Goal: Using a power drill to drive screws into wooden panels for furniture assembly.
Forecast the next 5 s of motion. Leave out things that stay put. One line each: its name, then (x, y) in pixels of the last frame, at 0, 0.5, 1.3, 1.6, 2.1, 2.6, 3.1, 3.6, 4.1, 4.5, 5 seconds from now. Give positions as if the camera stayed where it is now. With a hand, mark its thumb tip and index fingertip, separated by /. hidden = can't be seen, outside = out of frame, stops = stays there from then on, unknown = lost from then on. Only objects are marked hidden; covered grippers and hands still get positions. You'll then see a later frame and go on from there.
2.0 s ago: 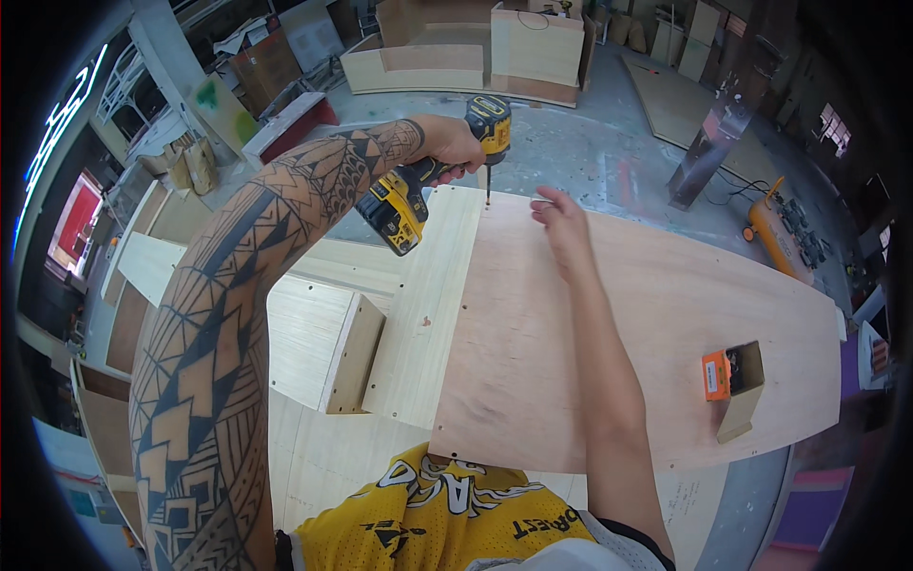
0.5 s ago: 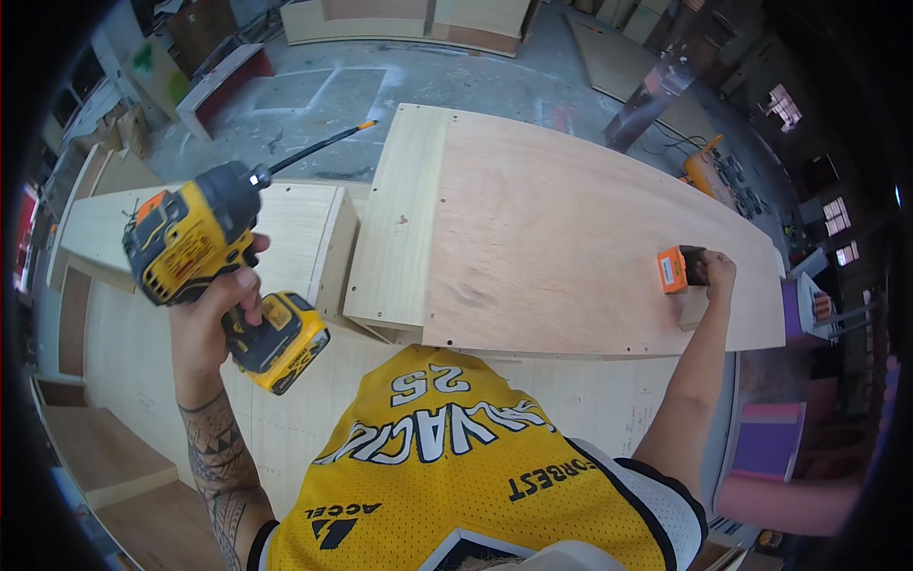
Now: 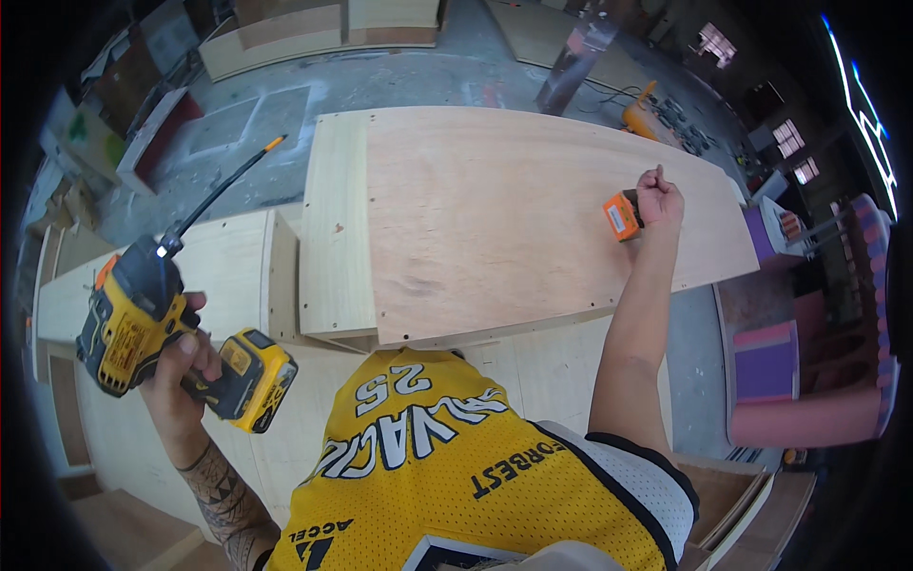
yellow and black cordless drill: (154, 331) (229, 370) (295, 396) (290, 401) (304, 412) (310, 382) (321, 322) (336, 311) (292, 336) (280, 368) (277, 232)
small bunch of black screws: (659, 176) (431, 236) (405, 283) (402, 290) (393, 342) (391, 346) (429, 331) (448, 282) (420, 279) (403, 266) (356, 209)
black screw: hidden hidden (408, 268) (404, 277) (381, 323) (373, 322) (386, 300) stops
left hand: (185, 334)/(179, 294) (269, 393)/(260, 357) (327, 421)/(311, 398) (323, 429)/(307, 404) (307, 459)/(289, 429) (304, 466)/(280, 398) (298, 396)/(287, 352) (321, 383)/(313, 336) (316, 402)/(297, 365) (314, 404)/(296, 373) (301, 256)/(296, 245)
right hand: (661, 174)/(655, 160) (439, 222)/(427, 214) (400, 263)/(390, 262) (397, 268)/(388, 269) (380, 312)/(364, 322) (379, 314)/(362, 320) (424, 323)/(409, 329) (438, 276)/(428, 273) (418, 265)/(410, 264) (406, 241)/(397, 242) (357, 191)/(348, 193)

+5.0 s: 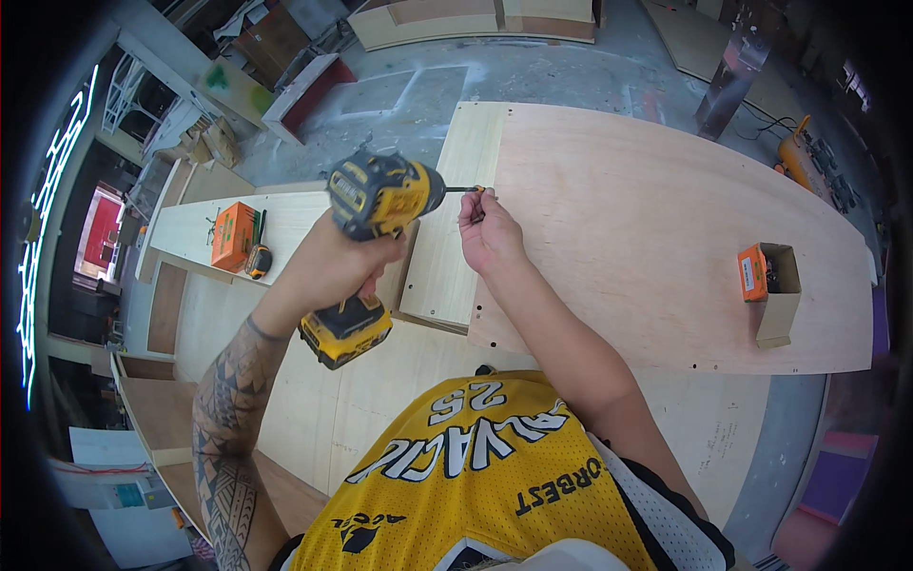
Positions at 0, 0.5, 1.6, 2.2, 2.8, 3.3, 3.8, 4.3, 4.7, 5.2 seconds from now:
yellow and black cordless drill: (374, 221) (408, 162) (443, 131) (411, 153) (237, 217) (231, 217) (243, 238) stops
long pinkish plywood panel: (678, 243) (678, 243) (678, 243) (678, 243) (678, 243) (678, 243) (722, 294) (744, 363) (711, 397) (730, 429)
open orange screw box: (767, 278) (767, 278) (758, 274) (766, 265) (345, 217) (337, 243) stops
left hand: (396, 247)/(396, 234) (421, 198)/(410, 198) (443, 172)/(432, 174) (420, 188)/(411, 189) (259, 201)/(257, 197) (260, 204)/(264, 205) (449, 326)/(436, 295) (485, 414)/(489, 413) (501, 534)/(501, 528) (566, 364)/(551, 328)
right hand: (482, 186)/(473, 186) (486, 187)/(477, 185) (780, 243)/(780, 252) (757, 254)/(764, 247) (341, 266)/(344, 255) (441, 304)/(449, 294) (619, 326)/(587, 318) (623, 413)/(603, 407) (652, 529)/(639, 510) (650, 530)/(636, 519)

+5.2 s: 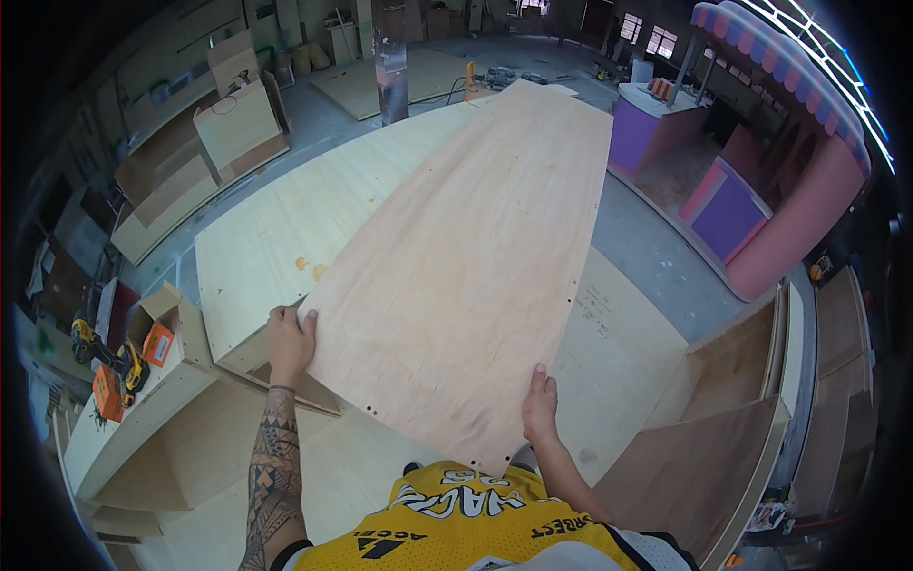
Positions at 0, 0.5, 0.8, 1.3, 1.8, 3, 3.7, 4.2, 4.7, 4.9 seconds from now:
long pinkish plywood panel: (478, 243) (557, 244) (579, 255) (595, 233) (584, 204) (543, 201) (560, 198) (555, 183) (502, 165) (487, 159)
left hand: (315, 310)/(295, 302) (468, 411)/(441, 404) (584, 423)/(573, 422) (636, 408)/(633, 408) (527, 209)/(536, 214) (562, 244)/(562, 246) (560, 243)/(557, 241) (567, 220)/(562, 217) (496, 200)/(495, 199) (472, 190)/(470, 189)
right hand: (541, 364)/(531, 376) (645, 335)/(639, 343) (702, 315)/(704, 315) (701, 395)/(684, 395) (730, 344)/(716, 351) (741, 261)/(739, 277) (745, 261)/(743, 276) (758, 243)/(755, 259) (721, 202)/(720, 217) (693, 173)/(693, 189)

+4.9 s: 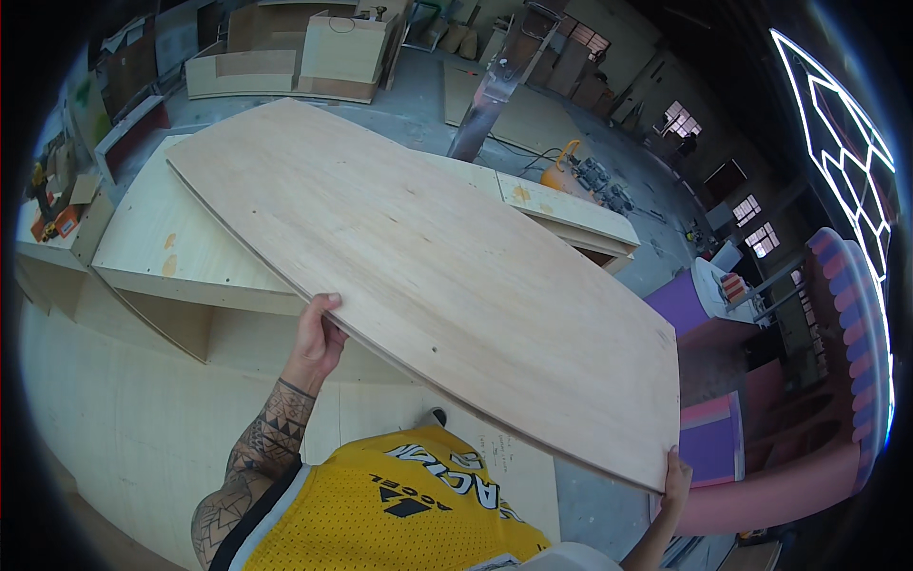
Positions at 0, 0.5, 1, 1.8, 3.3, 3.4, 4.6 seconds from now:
long pinkish plywood panel: (428, 257) (454, 202) (431, 171) (376, 185) (311, 191) (310, 193) (268, 182)
left hand: (336, 291)/(347, 286) (368, 218)/(367, 215) (367, 187)/(368, 187) (374, 236)/(379, 238) (290, 385)/(282, 381) (277, 414)/(270, 410) (66, 210)/(65, 206)
right hand: (676, 441)/(662, 453) (659, 310)/(654, 327) (632, 260)/(630, 276) (610, 263)/(608, 273) (477, 284)/(500, 262) (426, 283)/(454, 242) (400, 251)/(408, 245)

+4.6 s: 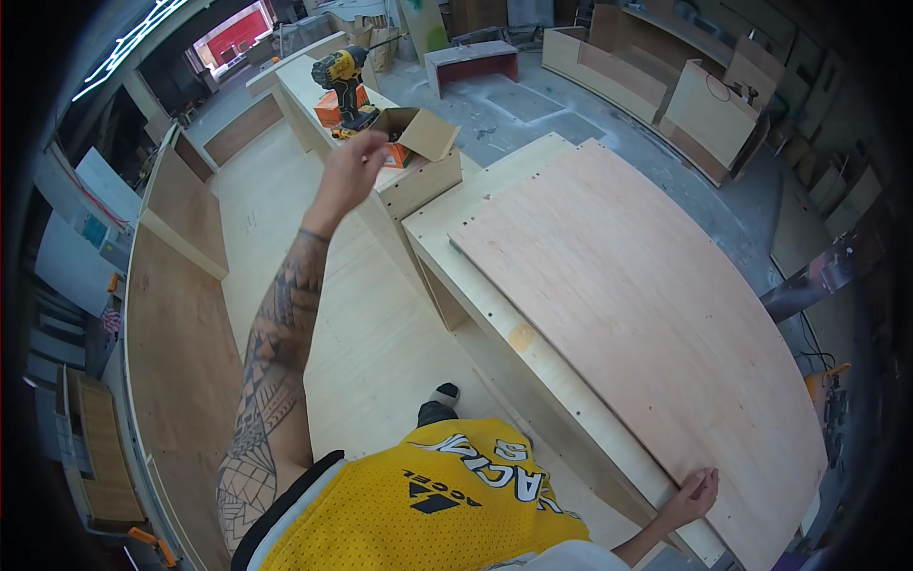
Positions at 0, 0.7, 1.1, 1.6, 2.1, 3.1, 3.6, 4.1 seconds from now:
yellow and black cordless drill: (347, 89) (347, 89) (347, 89) (347, 89) (347, 89) (305, 65) (404, 173) (616, 343)
handful of black screws: hidden hidden hidden hidden (410, 97) (525, 339) (619, 389) (660, 385)
left hand: (386, 150)/(385, 140) (423, 138)/(428, 136) (426, 131)/(431, 128) (411, 126)/(419, 119) (408, 100)/(411, 92) (326, 62)/(324, 69) (420, 199)/(439, 179) (613, 375)/(616, 346)
right hand: (702, 472)/(709, 467) (613, 349)/(616, 346) (525, 277)/(527, 273) (476, 167)/(473, 169) (445, 90)/(452, 106) (546, 316)/(540, 310) (644, 367)/(635, 363) (657, 376)/(659, 370)

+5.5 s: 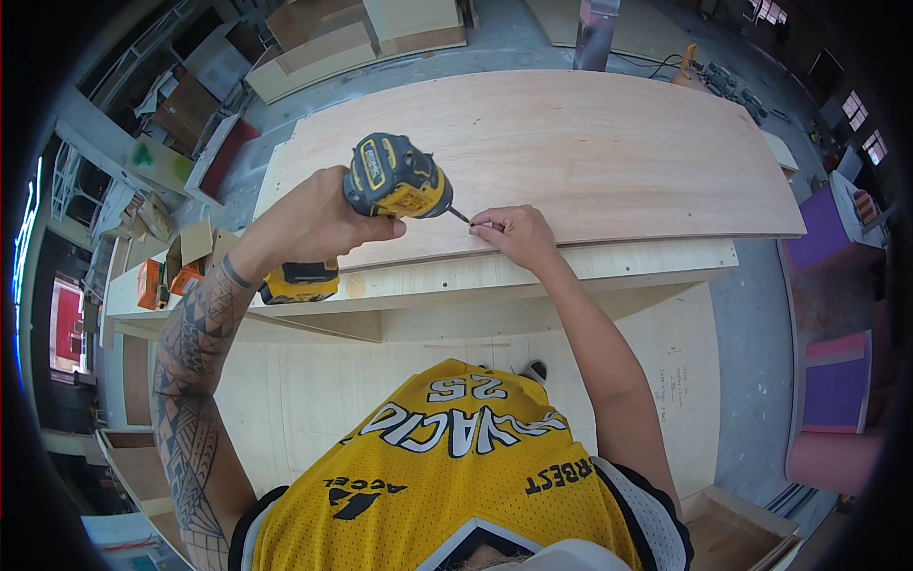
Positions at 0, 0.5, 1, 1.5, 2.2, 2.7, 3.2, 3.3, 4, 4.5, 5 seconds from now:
yellow and black cordless drill: (382, 193) (429, 158) (416, 153) (412, 165) (392, 181) (305, 290) (310, 336) (304, 336) (320, 336) (342, 311) (340, 190)
long pinkish plywood panel: (535, 154) (535, 154) (535, 154) (535, 154) (535, 154) (516, 169) (506, 165) stops
handful of black screws: (494, 226) (499, 228) hidden hidden (553, 193) hidden hidden hidden (513, 273) (511, 198) (471, 129)
left hand: (396, 227)/(385, 209) (425, 200)/(397, 187) (416, 196)/(405, 182) (404, 203)/(401, 189) (401, 219)/(387, 208) (331, 298)/(334, 285) (336, 339)/(334, 324) (330, 340)/(329, 321) (343, 342)/(344, 321) (370, 315)/(370, 297) (370, 186)/(360, 184)
right hand: (479, 224)/(479, 218) (484, 226)/(479, 222) (491, 216)/(484, 206) (506, 196)/(491, 199) (539, 199)/(543, 174) (546, 229)/(540, 231) (557, 221)/(555, 238) (556, 225)/(553, 242) (516, 255)/(509, 242) (492, 188)/(493, 185) (461, 128)/(461, 126)

